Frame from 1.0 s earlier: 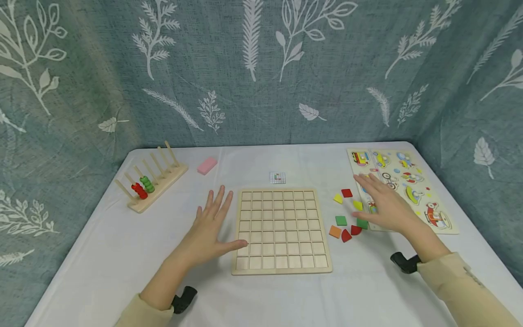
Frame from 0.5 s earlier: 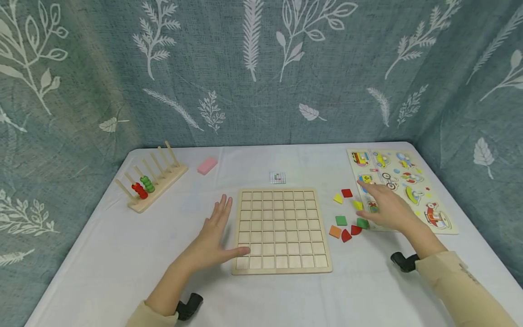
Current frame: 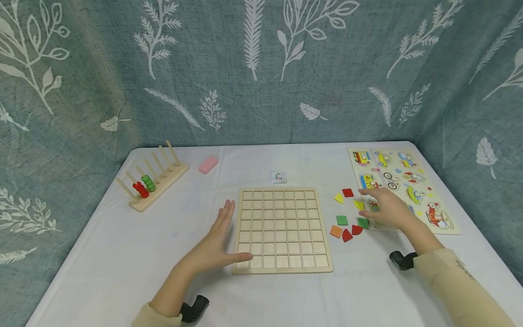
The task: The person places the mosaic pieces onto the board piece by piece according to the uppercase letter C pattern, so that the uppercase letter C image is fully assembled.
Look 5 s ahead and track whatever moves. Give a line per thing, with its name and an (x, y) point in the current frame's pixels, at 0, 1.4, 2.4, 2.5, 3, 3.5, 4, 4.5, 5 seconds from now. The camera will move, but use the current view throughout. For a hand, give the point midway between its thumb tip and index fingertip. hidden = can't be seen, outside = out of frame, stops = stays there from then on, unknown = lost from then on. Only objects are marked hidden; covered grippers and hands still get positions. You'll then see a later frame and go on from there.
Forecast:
yellow quarter-circle tile: (359, 204) (358, 206) (353, 203) (351, 202) (338, 202) (327, 202) (314, 200) (300, 201) (284, 203)
left hand: (234, 225) (239, 240) stops
right hand: (346, 201) (343, 207) (339, 204) (337, 203) (325, 202) (315, 201) (302, 200) (288, 201) (271, 204)

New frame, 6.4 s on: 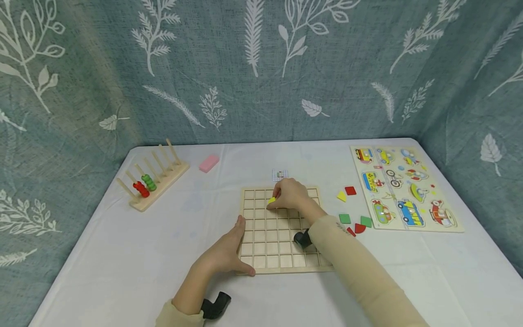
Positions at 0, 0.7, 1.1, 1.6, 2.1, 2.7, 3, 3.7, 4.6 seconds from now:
right hand: (261, 202) (261, 202) (262, 198) (275, 193) (288, 189) (306, 187) (318, 184) (335, 185) (337, 189)

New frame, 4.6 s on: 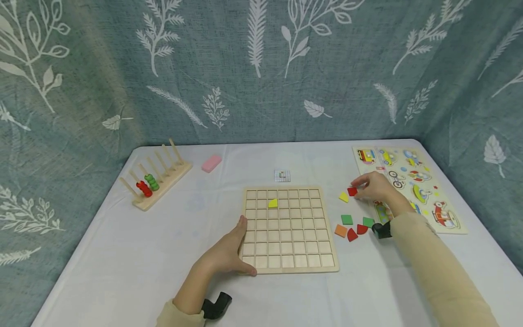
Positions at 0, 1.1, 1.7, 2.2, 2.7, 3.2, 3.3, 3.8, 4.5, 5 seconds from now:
red square tile: (352, 192) (353, 192) (345, 192) (330, 196) (314, 198) (295, 200) (291, 200) (285, 201) stops
right hand: (339, 189) (339, 192) (332, 193) (317, 195) (301, 197) (284, 200) (280, 200) (274, 201) stops

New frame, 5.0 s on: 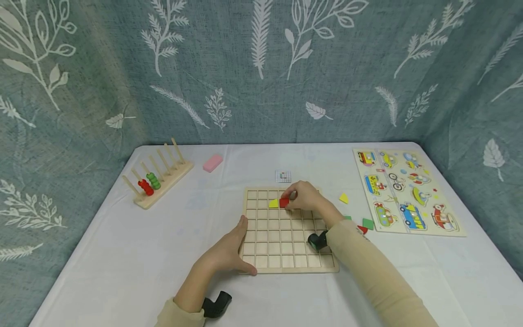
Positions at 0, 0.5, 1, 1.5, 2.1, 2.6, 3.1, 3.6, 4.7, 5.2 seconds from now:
right hand: (272, 202) (273, 202) (275, 201) (280, 197) (298, 191) (316, 190) (329, 190) (331, 194) (330, 198) (330, 198)

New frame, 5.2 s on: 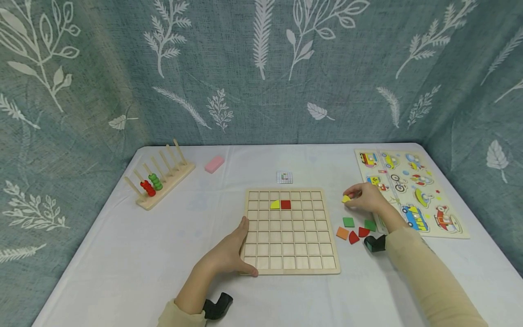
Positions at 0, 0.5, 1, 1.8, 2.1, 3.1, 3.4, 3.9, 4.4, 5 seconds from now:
yellow quarter-circle tile: (346, 199) (345, 199) (339, 197) (320, 200) (313, 200) (296, 202) stops
right hand: (332, 198) (331, 198) (325, 197) (305, 200) (298, 200) (283, 203) (283, 203) (283, 203) (286, 202) (303, 202)

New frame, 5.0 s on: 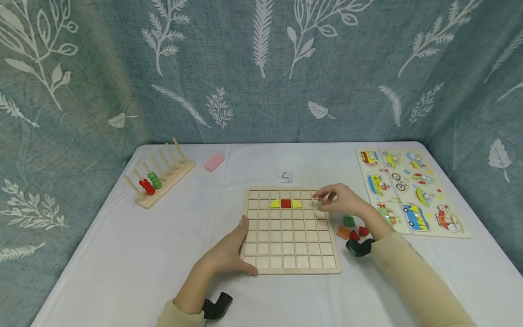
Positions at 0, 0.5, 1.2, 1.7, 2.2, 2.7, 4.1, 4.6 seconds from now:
green square tile: (349, 221) (349, 221) (349, 221) (349, 221) (349, 221) (348, 222) (334, 218) (321, 214)
right hand: (304, 202) (320, 207) (335, 217) (336, 220) (336, 220) (336, 221) (323, 217) (309, 214)

